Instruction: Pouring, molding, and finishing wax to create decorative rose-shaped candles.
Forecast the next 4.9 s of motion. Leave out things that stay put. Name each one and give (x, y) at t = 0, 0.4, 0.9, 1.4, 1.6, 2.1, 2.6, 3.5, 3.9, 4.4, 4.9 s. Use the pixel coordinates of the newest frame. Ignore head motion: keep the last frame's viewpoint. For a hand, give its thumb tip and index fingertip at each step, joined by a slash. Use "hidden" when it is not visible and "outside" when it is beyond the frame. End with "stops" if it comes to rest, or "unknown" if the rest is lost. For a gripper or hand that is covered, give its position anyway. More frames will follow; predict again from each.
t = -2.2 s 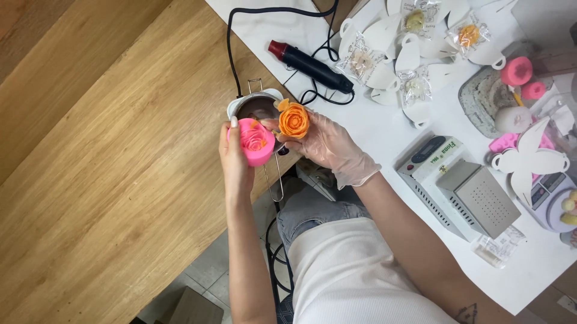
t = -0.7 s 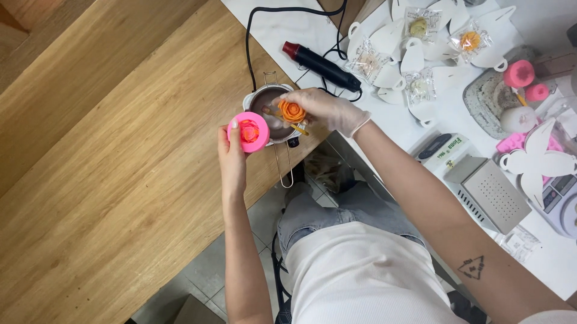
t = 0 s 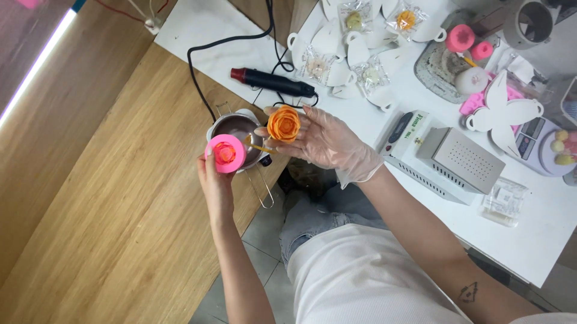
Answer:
pink silicone rose mold: (225, 154) (222, 154) (228, 160) (232, 163) (233, 163) (231, 163) (234, 174) (244, 177) (260, 170) (320, 155) (339, 153)
orange wax rose candle: (284, 124) (317, 123) (249, 124) (252, 128) (252, 126) (254, 129) (257, 125) (260, 117) (353, 103) (461, 157) (475, 156)
left hand: (206, 151)/(215, 151) (206, 151)/(212, 150) (213, 163)/(218, 165) (217, 165)/(223, 167) (217, 167)/(223, 169) (208, 166)/(221, 166) (213, 173)/(222, 175) (222, 176)/(231, 177) (237, 165)/(247, 167) (311, 139)/(305, 140) (333, 140)/(331, 140)
right hand: (305, 102)/(269, 112) (334, 107)/(305, 108) (245, 122)/(242, 125) (247, 129)/(244, 129) (247, 126)/(246, 126) (253, 126)/(251, 125) (256, 128)/(256, 116) (259, 117)/(256, 109) (365, 101)/(353, 101) (468, 160)/(465, 154) (490, 158)/(484, 159)

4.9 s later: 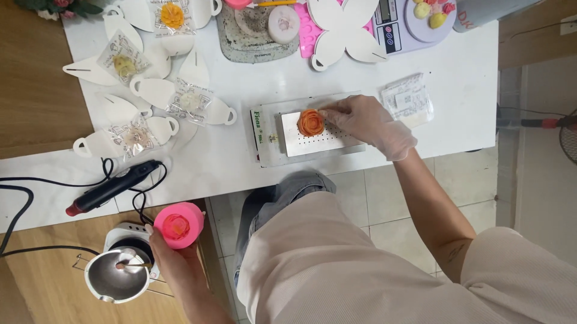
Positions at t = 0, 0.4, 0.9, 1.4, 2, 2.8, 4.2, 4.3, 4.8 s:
pink silicone rose mold: (179, 225) (161, 240) (117, 274) (98, 318) (106, 323) outside (422, 106) (417, 107) (416, 93)
orange wax rose candle: (310, 122) (298, 157) stops
white tissue: hidden hidden hidden hidden hidden hidden (286, 6) (286, 10) (343, 1)
left hand: (153, 231)/(164, 217) (134, 252)/(149, 229) (96, 310)/(104, 279) outside/(83, 322) outside/(92, 323) outside/(104, 317) (295, 22)/(305, 2) (292, 25)/outside (328, 8)/(338, 2)
right hand: (325, 114)/(329, 109) (330, 51)/(331, 45) (148, 243)/(135, 236) outside/(70, 322) outside outside (403, 127)/(432, 81) (400, 127)/(427, 82) (396, 118)/(426, 65)

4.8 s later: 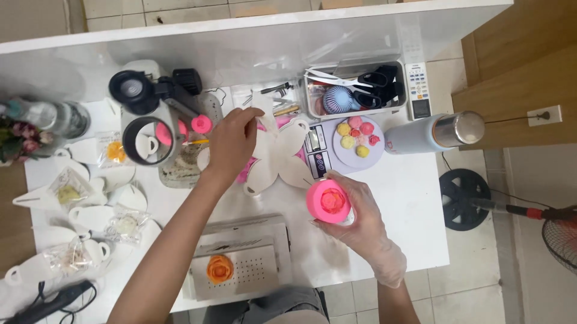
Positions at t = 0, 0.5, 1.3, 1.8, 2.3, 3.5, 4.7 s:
pink silicone rose mold: (328, 201) (242, 245) (271, 239) (255, 257) (248, 263) outside outside
white tissue: (264, 115) (221, 220) (252, 230) (236, 244) (230, 247) outside outside
left hand: (251, 123)/(260, 117) (224, 227)/(222, 213) (229, 230)/(265, 223) (212, 249)/(241, 239) (205, 253)/(235, 241) outside outside
right hand: (315, 224)/(331, 177) (241, 274)/(230, 214) (316, 95)/(315, 90) (312, 85)/(311, 90) (319, 88)/(319, 83) outside outside

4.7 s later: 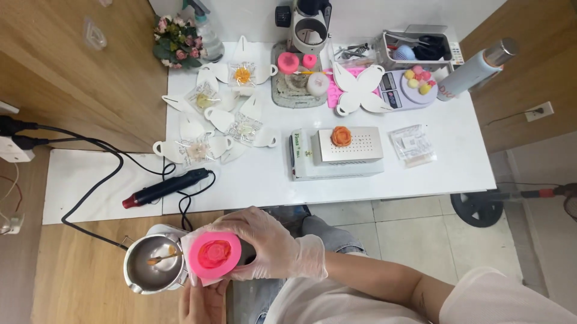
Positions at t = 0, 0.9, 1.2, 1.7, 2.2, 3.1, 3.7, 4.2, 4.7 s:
pink silicone rose mold: (215, 254) (301, 152) (303, 148) (315, 135) (314, 138) (319, 136) (292, 164) (229, 228) (182, 260)
white tissue: (190, 252) (269, 182) (276, 176) (292, 162) (299, 150) (295, 153) (272, 178) (218, 257) (174, 292)
yellow-handled craft knife: (311, 73) (311, 73) (311, 73) (311, 73) (311, 73) (311, 73) (320, 69) (314, 70) (316, 83)
left hand: (194, 275)/(203, 255) (276, 181)/(275, 175) (283, 174)/(277, 168) (298, 174)/(292, 167) (317, 153)/(300, 150) (313, 153)/(303, 147) (285, 170)/(274, 165) (223, 245)/(217, 239) (175, 280)/(172, 271)
right hand: (227, 278)/(213, 228) (311, 172)/(298, 131) (312, 168)/(303, 127) (320, 155)/(314, 110) (325, 154)/(317, 113) (332, 151)/(323, 107) (334, 71)/(330, 68) (324, 77)/(327, 65) (334, 63)/(339, 64)

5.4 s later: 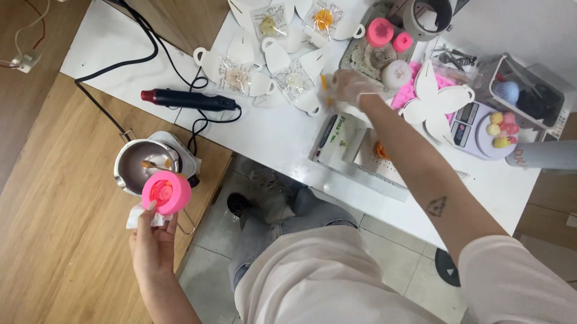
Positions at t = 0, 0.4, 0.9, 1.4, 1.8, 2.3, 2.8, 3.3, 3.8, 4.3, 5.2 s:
pink silicone rose mold: (166, 192) (156, 203) (173, 187) (176, 198) (177, 206) (179, 202) (178, 198) (181, 197) (177, 195) (176, 196) (173, 197)
white tissue: (142, 217) (132, 230) (147, 201) (146, 199) (147, 200) (149, 196) (147, 192) (150, 190) (144, 190) (143, 190) (141, 194)
yellow-handled craft knife: (325, 86) (285, 119) (208, 182) (180, 192) (178, 189) (186, 193) (187, 191) (189, 189) (187, 189) (189, 191) (195, 180)
left hand: (148, 209)/(150, 203) (143, 219)/(141, 213) (153, 193)/(160, 189) (154, 194)/(158, 191) (155, 196)/(159, 195) (158, 193)/(161, 193) (157, 188)/(165, 193) (160, 186)/(166, 194) (155, 185)/(162, 192) (154, 186)/(157, 194) (152, 189)/(155, 195)
right hand: (327, 91)/(337, 82) (338, 74)/(342, 69) (220, 191)/(210, 183) (185, 207)/(169, 202) (187, 203)/(172, 199) (190, 206)/(179, 202) (192, 204)/(183, 198) (193, 201)/(187, 195) (189, 200)/(180, 192) (187, 199)/(184, 194) (193, 190)/(193, 184)

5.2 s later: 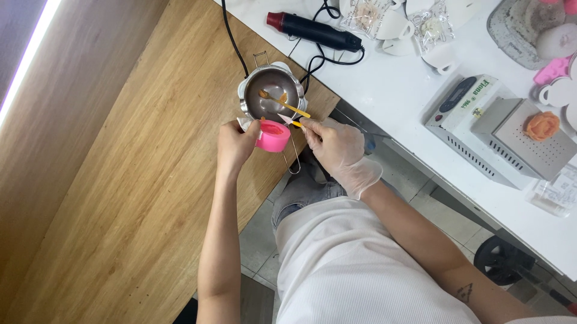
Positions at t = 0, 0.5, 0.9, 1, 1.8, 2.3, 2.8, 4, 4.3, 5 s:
pink silicone rose mold: (271, 135) (273, 132) (275, 127) (269, 121) (272, 119) (276, 111) (281, 99) stops
white tissue: (244, 124) (249, 120) (256, 120) (246, 120) (254, 128) (259, 121) (267, 110) (253, 99) (250, 96) (264, 96)
yellow-handled craft knife: (297, 123) (292, 116) (296, 111) (303, 111) (297, 123) (304, 115) (310, 116) (298, 101) stops
left hand: (257, 121)/(255, 130) (260, 120)/(256, 125) (268, 125)/(256, 114) (260, 120)/(248, 111) (267, 126)/(253, 108) (270, 123)/(260, 98) (276, 119)/(270, 87) (269, 96)/(262, 79) (267, 95)/(260, 79) (272, 102)/(265, 80)
right hand: (303, 129)/(303, 123) (298, 123)/(297, 118) (303, 119)/(303, 114) (311, 118)/(311, 109) (304, 128)/(306, 123) (308, 122)/(305, 113) (315, 122)/(310, 109) (303, 105)/(307, 106) (305, 103)/(312, 106) (304, 101)/(316, 107)

